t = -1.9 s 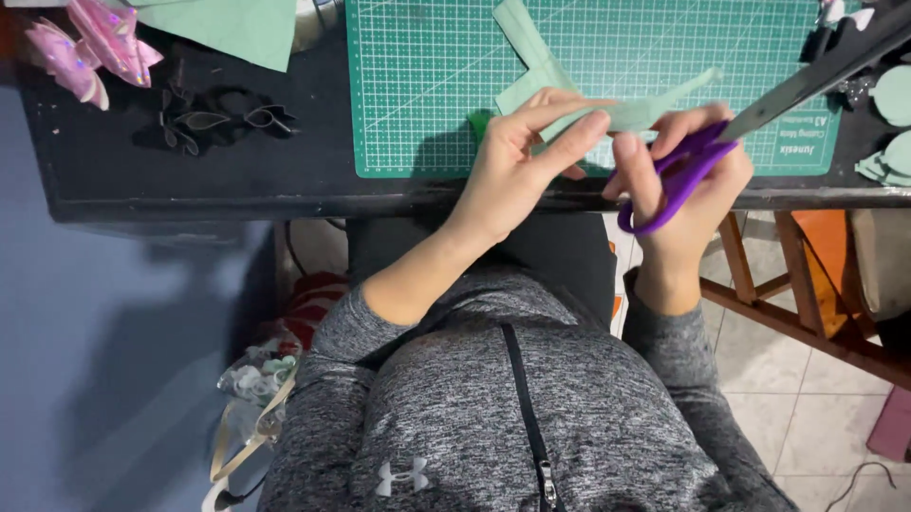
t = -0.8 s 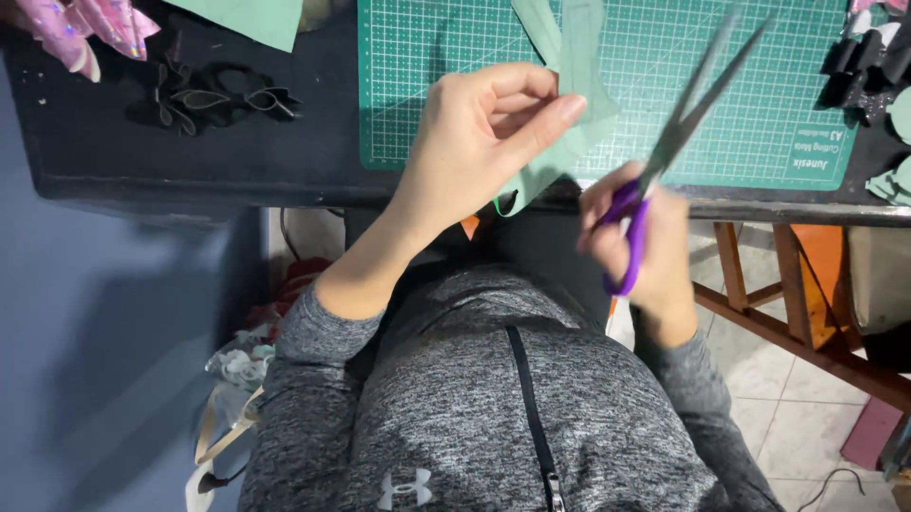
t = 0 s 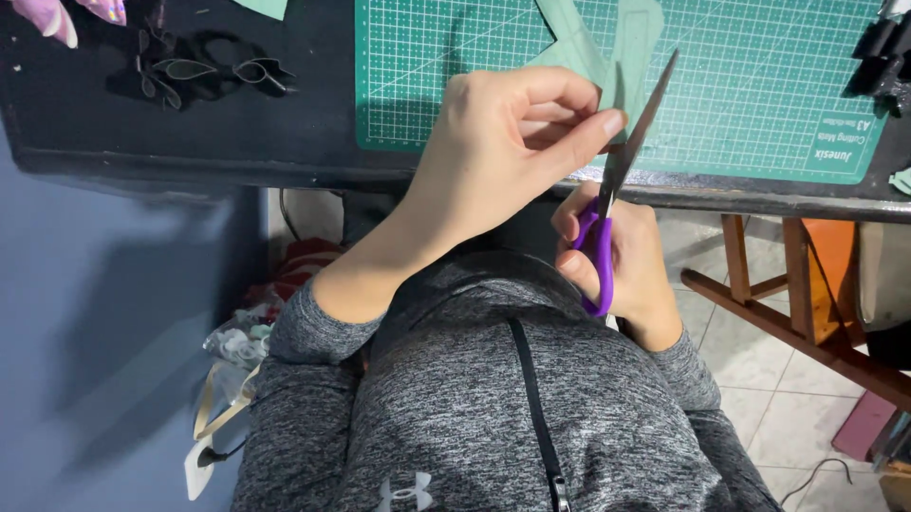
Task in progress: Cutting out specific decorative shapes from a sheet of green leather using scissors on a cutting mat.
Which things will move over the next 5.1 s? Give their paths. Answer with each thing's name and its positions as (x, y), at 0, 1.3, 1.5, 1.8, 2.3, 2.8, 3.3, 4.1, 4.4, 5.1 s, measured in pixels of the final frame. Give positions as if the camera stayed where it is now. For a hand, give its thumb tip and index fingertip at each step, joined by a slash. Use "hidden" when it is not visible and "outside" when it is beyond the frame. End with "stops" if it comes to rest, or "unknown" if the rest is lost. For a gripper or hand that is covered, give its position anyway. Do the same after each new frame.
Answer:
purple-handled scissors: (609, 192) (613, 195) (615, 192) (618, 198) (620, 198) (630, 199) (626, 199) (630, 189) (630, 186) (686, 220)
narrow green leather strip: (632, 68) (634, 72) (639, 76) (643, 83) (646, 86) (654, 101) (648, 101) (638, 136) (633, 139) (627, 140)
left hand: (612, 122)/(602, 117) (617, 113)/(615, 104) (619, 115)/(615, 103) (623, 122)/(617, 106) (628, 126)/(620, 114) (637, 120)/(635, 107) (638, 125)/(634, 112) (637, 117)/(635, 109) (636, 130)/(629, 122) (607, 151)/(610, 146)
right hand: (556, 261)/(576, 240) (550, 270)/(586, 257) (550, 269)/(584, 249) (551, 269)/(587, 252) (551, 267)/(589, 257) (558, 267)/(589, 243) (550, 259)/(588, 255) (551, 255)/(588, 247) (554, 248)/(582, 249) (642, 263)/(640, 258)

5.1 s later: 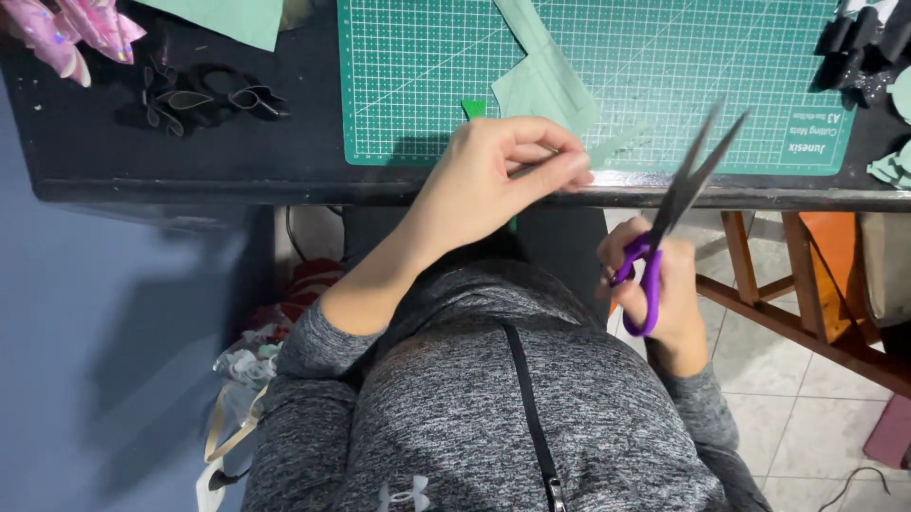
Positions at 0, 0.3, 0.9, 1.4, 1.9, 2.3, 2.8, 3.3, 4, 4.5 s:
purple-handled scissors: (663, 225) (615, 254) (598, 232) (603, 252) (687, 233) (649, 188) (666, 149) (639, 172) (584, 197) (588, 198)
narrow green leather strip: (598, 152) (591, 152) (579, 175) (570, 206) (563, 220) (551, 205) (590, 132) (578, 95) (605, 84) (610, 86)
left hand: (579, 163)/(584, 159) (569, 161)/(570, 154) (579, 181)/(578, 178) (578, 210)/(575, 206) (585, 229)/(578, 222) (561, 218)/(560, 175) (571, 174)/(570, 166) (560, 143)/(560, 131) (573, 136)/(576, 126) (581, 138)/(583, 129)
right hand: (623, 268)/(625, 263) (606, 333)/(606, 301) (568, 307)/(591, 277) (574, 307)/(599, 298) (609, 272)/(632, 267) (582, 220)/(594, 209) (584, 184)/(594, 182) (587, 213)/(593, 214) (536, 262)/(558, 241) (538, 261)/(562, 240)

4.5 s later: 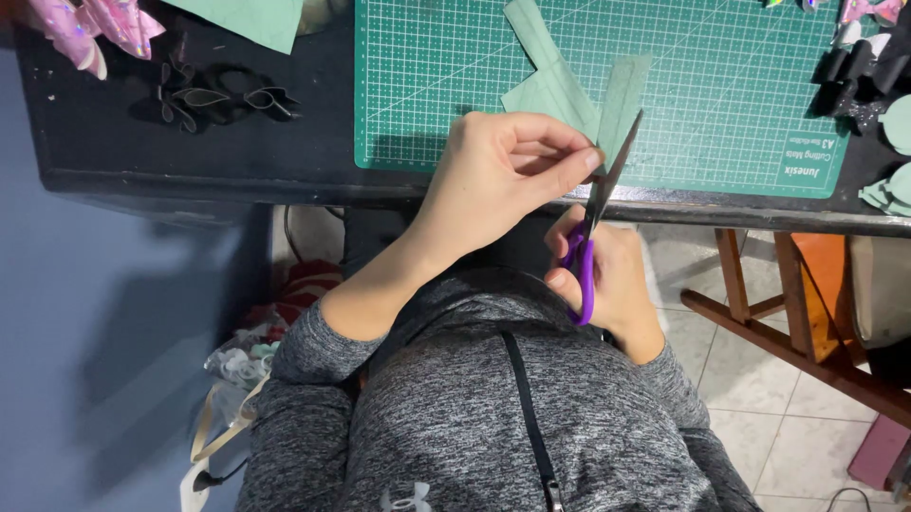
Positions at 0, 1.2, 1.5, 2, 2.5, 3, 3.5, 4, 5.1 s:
purple-handled scissors: (594, 216) (600, 216) (604, 214) (605, 214) (605, 214) (606, 213) (607, 209) (606, 208) (676, 239)
narrow green leather strip: (621, 111) (626, 112) (629, 122) (624, 128) (619, 145) (617, 148) (611, 167) (607, 173) (555, 224)
left hand: (590, 160)/(592, 150) (601, 153)/(602, 140) (605, 161)/(607, 148) (608, 160)/(605, 150) (606, 149)/(606, 137) (609, 152)/(608, 142) (606, 140)/(609, 127) (609, 143)/(607, 133) (567, 212)/(561, 206)
right hand: (543, 277)/(566, 256) (543, 278)/(573, 266) (545, 278)/(573, 259) (544, 268)/(578, 265) (545, 272)/(577, 258) (544, 265)/(580, 263) (544, 275)/(579, 261) (543, 267)/(581, 260) (596, 272)/(616, 266)

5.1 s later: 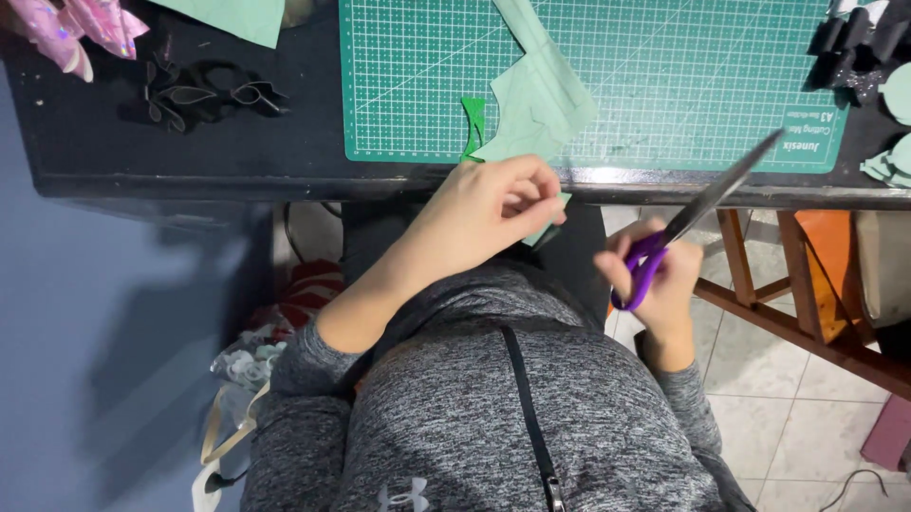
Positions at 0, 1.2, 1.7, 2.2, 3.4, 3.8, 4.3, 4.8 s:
purple-handled scissors: (672, 230) outside hidden hidden (625, 139) (641, 124) (644, 175) (590, 249)
narrow green leather strip: (548, 219) outside hidden hidden hidden hidden hidden hidden
green leather piece with traced shapes: (537, 102) (537, 102) (537, 102) (537, 102) (521, 131) (492, 102) (486, 93) (475, 69)
left hand: (560, 207)/(554, 201) (478, 181)/(474, 171) (441, 200)/(438, 192) (519, 185)/(490, 118) (484, 140)/(507, 115) (540, 166)/(524, 140) (536, 154)/(523, 127) (533, 137)/(527, 113)
right hand: (592, 266)/(612, 259) outside unknown

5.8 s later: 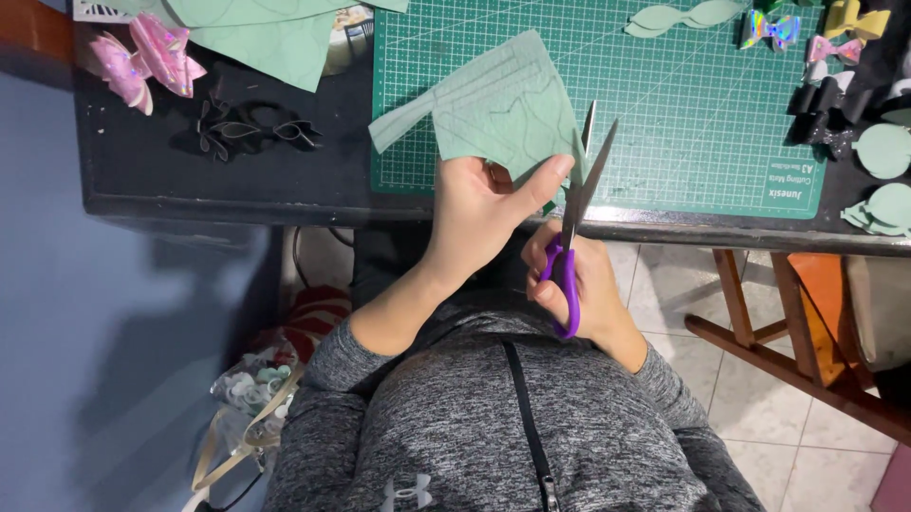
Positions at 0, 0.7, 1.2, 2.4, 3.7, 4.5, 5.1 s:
purple-handled scissors: (571, 228) (574, 232) (582, 230) (589, 249) (597, 250) stops
green leather piece with traced shapes: (503, 108) (503, 106) (512, 104) (533, 116) (548, 129) (558, 133) (551, 146)
left hand: (561, 169)/(552, 139) (561, 177)/(551, 139) (570, 191)/(559, 166) (573, 215)/(535, 200) (567, 233)/(523, 205) (564, 248)/(508, 208) (577, 206)/(557, 163)
right hand: (536, 291)/(547, 271) (536, 295)/(554, 283) (552, 304)/(558, 276) (564, 325)/(573, 291) (575, 330)/(598, 298) (574, 329)/(598, 297) (567, 326)/(577, 298)

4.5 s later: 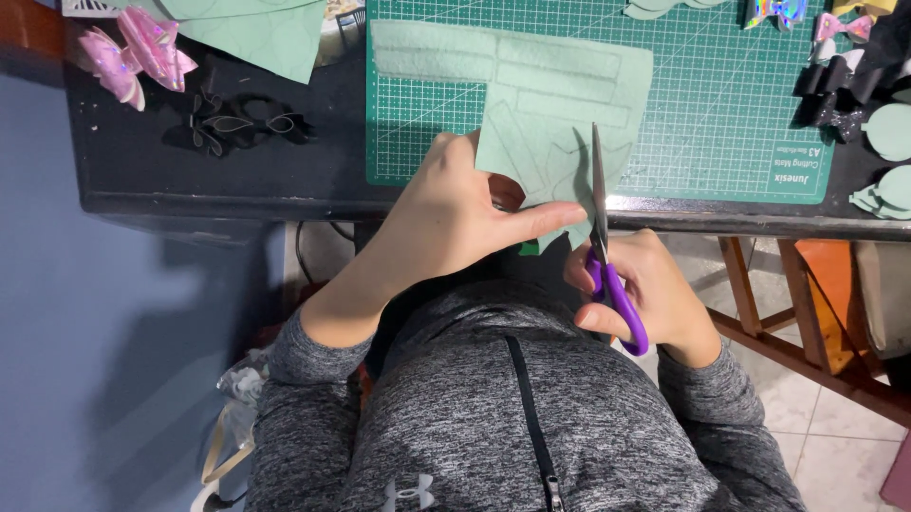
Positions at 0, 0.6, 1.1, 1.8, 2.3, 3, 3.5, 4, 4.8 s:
purple-handled scissors: (601, 242) (601, 242) (598, 235) (597, 228) (606, 221) (611, 221) (613, 224) (615, 224) (610, 232)
green leather piece with traced shapes: (558, 122) (550, 137) (547, 147) (544, 141) (540, 157) (537, 163) (548, 166) stops
left hand: (564, 241)/(507, 201) (577, 199)/(556, 155) (577, 206)/(556, 155) (579, 198)/(559, 169) (585, 198)/(577, 159) (583, 203)/(571, 160) (579, 194)/(568, 151) (580, 200)/(557, 130) (575, 203)/(557, 142)
right hand: (575, 325)/(600, 291) (568, 322)/(579, 292) (557, 319)/(570, 284) (553, 310)/(568, 283) (564, 310)/(555, 277) (568, 311)/(558, 274) (557, 313)/(567, 276) (562, 311)/(554, 267) (569, 314)/(569, 282)

